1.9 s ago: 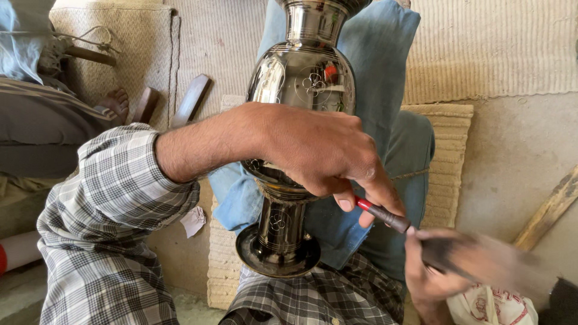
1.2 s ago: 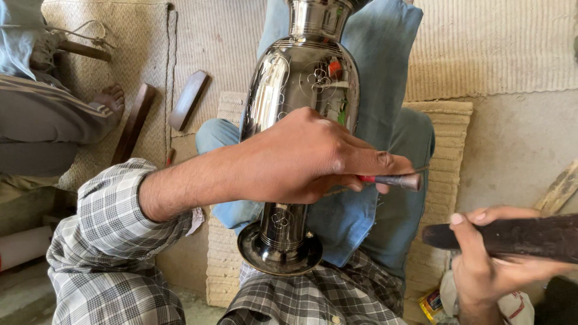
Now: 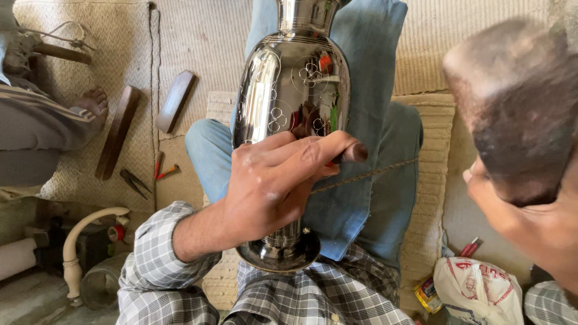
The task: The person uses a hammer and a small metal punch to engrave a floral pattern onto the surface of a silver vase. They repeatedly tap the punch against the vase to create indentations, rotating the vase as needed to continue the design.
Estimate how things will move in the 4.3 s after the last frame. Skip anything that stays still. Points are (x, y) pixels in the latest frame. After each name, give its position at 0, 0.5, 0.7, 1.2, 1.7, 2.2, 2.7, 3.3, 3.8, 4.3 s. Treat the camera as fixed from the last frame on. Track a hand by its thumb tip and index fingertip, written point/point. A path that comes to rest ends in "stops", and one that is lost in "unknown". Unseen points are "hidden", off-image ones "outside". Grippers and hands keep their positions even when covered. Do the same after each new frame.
small metal punch with red band: (346, 155) hidden hidden hidden (356, 152) (360, 137) (374, 190) (366, 212) (368, 211) (363, 205)
dark wooden mallet block: (517, 113) (416, 159) (417, 155) (417, 156) (502, 128) (460, 226) (464, 246) (406, 239) (412, 241) (452, 291)
left hand: (323, 161)/(346, 146) (307, 170)/(322, 149) (310, 161)/(308, 145) (313, 162)/(310, 146) (331, 161)/(358, 135) (356, 162)/(382, 124) (345, 200)/(406, 189) (341, 212)/(390, 224) (342, 214)/(387, 228) (333, 210)/(392, 226)
right hand: (490, 180)/(496, 159) (505, 196)/(466, 136) (510, 195)/(461, 136) (499, 178)/(472, 124) (477, 181)/(495, 147) (401, 212)/(432, 200) (395, 238)/(429, 232) (382, 241)/(412, 243) (381, 228)/(404, 236) (407, 243)/(431, 248)

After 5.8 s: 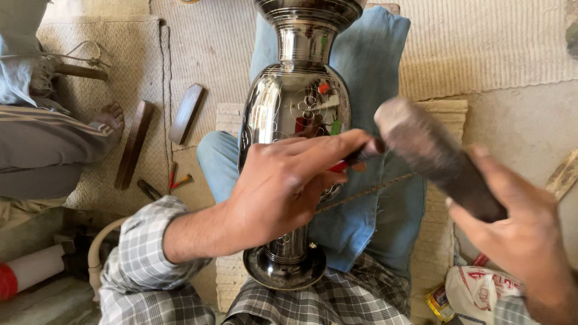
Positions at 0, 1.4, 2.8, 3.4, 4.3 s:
small metal punch with red band: (354, 158) (357, 159) (375, 223) (378, 212) (361, 154)
dark wooden mallet block: (438, 158) (465, 171) (482, 299) (496, 285) (480, 139)
left hand: (330, 166)/(370, 132) (355, 177)/(377, 142) (346, 224)/(401, 229) (349, 219)/(409, 222) (329, 171)/(365, 133)
right hand: (454, 201)/(478, 150) (443, 204)/(471, 169) (431, 250)/(457, 260) (428, 250)/(514, 265) (475, 194)/(501, 135)

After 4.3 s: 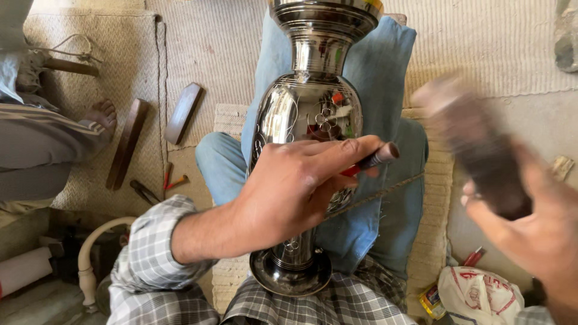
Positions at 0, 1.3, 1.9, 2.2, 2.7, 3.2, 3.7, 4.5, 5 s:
small metal punch with red band: (368, 162) (347, 155) (357, 166) (379, 180) (382, 203) (378, 224) (381, 173) (381, 187) (357, 156)
dark wooden mallet block: (477, 146) (482, 129) (448, 168) (501, 188) (463, 226) (452, 248) (479, 229) (523, 212) (457, 152)
left hand: (335, 177)/(374, 141) (344, 172)/(355, 126) (347, 176)/(378, 134) (355, 197)/(406, 159) (358, 214)/(422, 195) (349, 228)/(418, 233) (367, 194)/(415, 155) (358, 197)/(412, 176) (342, 168)/(372, 117)
right hand: (471, 199)/(498, 143) (499, 183)/(534, 114) (486, 212)/(501, 176) (451, 227)/(486, 192) (431, 237)/(447, 237) (423, 249)/(465, 246) (423, 233)/(491, 223) (451, 221)/(504, 203) (484, 200)/(497, 134)

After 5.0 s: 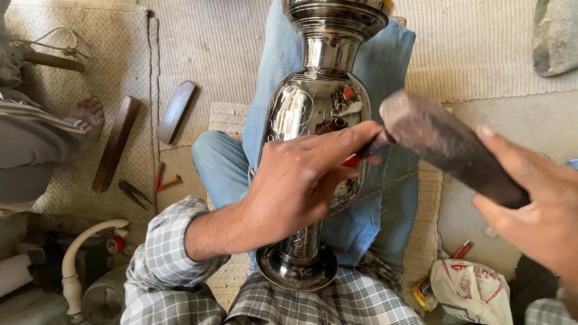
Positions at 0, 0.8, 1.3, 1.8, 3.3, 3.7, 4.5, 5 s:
small metal punch with red band: (366, 152) (319, 154) (338, 151) (373, 169) (374, 235) (380, 169) (354, 154) (357, 158)
dark wooden mallet block: (452, 149) (473, 55) (462, 97) (463, 169) (437, 257) (495, 213) (548, 117) (434, 127)
left hand: (348, 164)/(382, 113) (327, 167)/(310, 133) (338, 168)/(339, 128) (353, 181)/(395, 141) (350, 236)/(405, 253) (358, 186)/(401, 147) (348, 170)/(363, 125) (346, 171)/(372, 127)
right hand: (477, 194)/(491, 132) (515, 117)/(474, 35) (511, 166)/(511, 80) (485, 206)/(505, 172) (418, 243)/(466, 260) (450, 219)/(501, 209) (489, 185)/(505, 181) (479, 179)/(483, 119)

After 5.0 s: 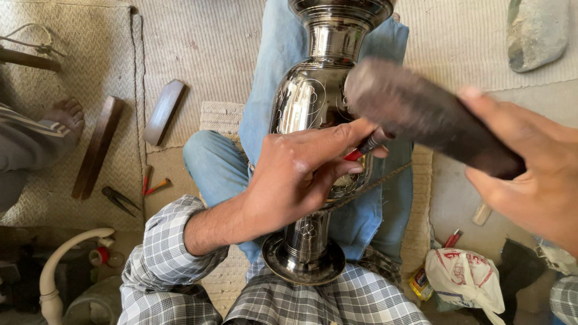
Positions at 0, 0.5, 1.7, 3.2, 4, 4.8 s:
small metal punch with red band: (364, 147) (340, 144) (345, 145) (390, 197) (377, 229) (390, 214)
dark wooden mallet block: (432, 117) (450, 74) (459, 93) (484, 218) (480, 288) (458, 248)
left hand: (351, 162)/(381, 114) (341, 156)/(343, 124) (343, 161)/(344, 126) (369, 206)/(416, 192) (355, 222)/(400, 247) (363, 213)/(421, 225)
right hand: (474, 165)/(479, 107) (498, 140)/(499, 55) (523, 148)/(487, 90) (442, 219)/(454, 219) (419, 222)/(442, 233) (402, 222)/(415, 223)

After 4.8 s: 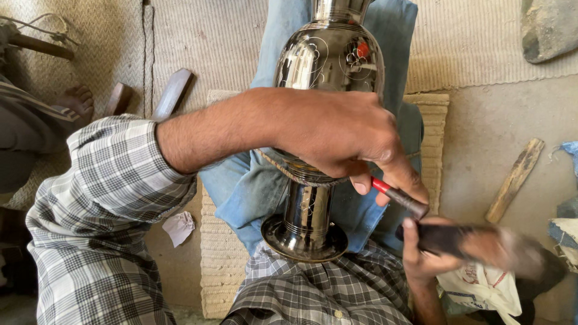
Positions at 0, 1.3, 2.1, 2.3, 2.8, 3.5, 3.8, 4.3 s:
small metal punch with red band: (396, 195) (348, 116) (307, 131) (306, 135) (330, 130) (338, 146) (368, 152) (384, 164)
dark wooden mallet block: (470, 244) (497, 178) (433, 87) (476, 62) (444, 95) (451, 143) (536, 141) (475, 179)
left hand: (368, 195)/(429, 205) (352, 131)/(360, 85) (325, 143)/(301, 117) (322, 147)/(298, 122) (332, 146)/(324, 114) (341, 152)/(358, 119) (356, 160)/(384, 136) (355, 165)/(401, 150)
right hand: (409, 217)/(424, 218) (446, 196)/(514, 179) (531, 138)/(522, 86) (520, 135)/(499, 84) (532, 138)/(503, 96) (520, 179)/(527, 140) (510, 189)/(536, 151) (483, 206)/(508, 192)

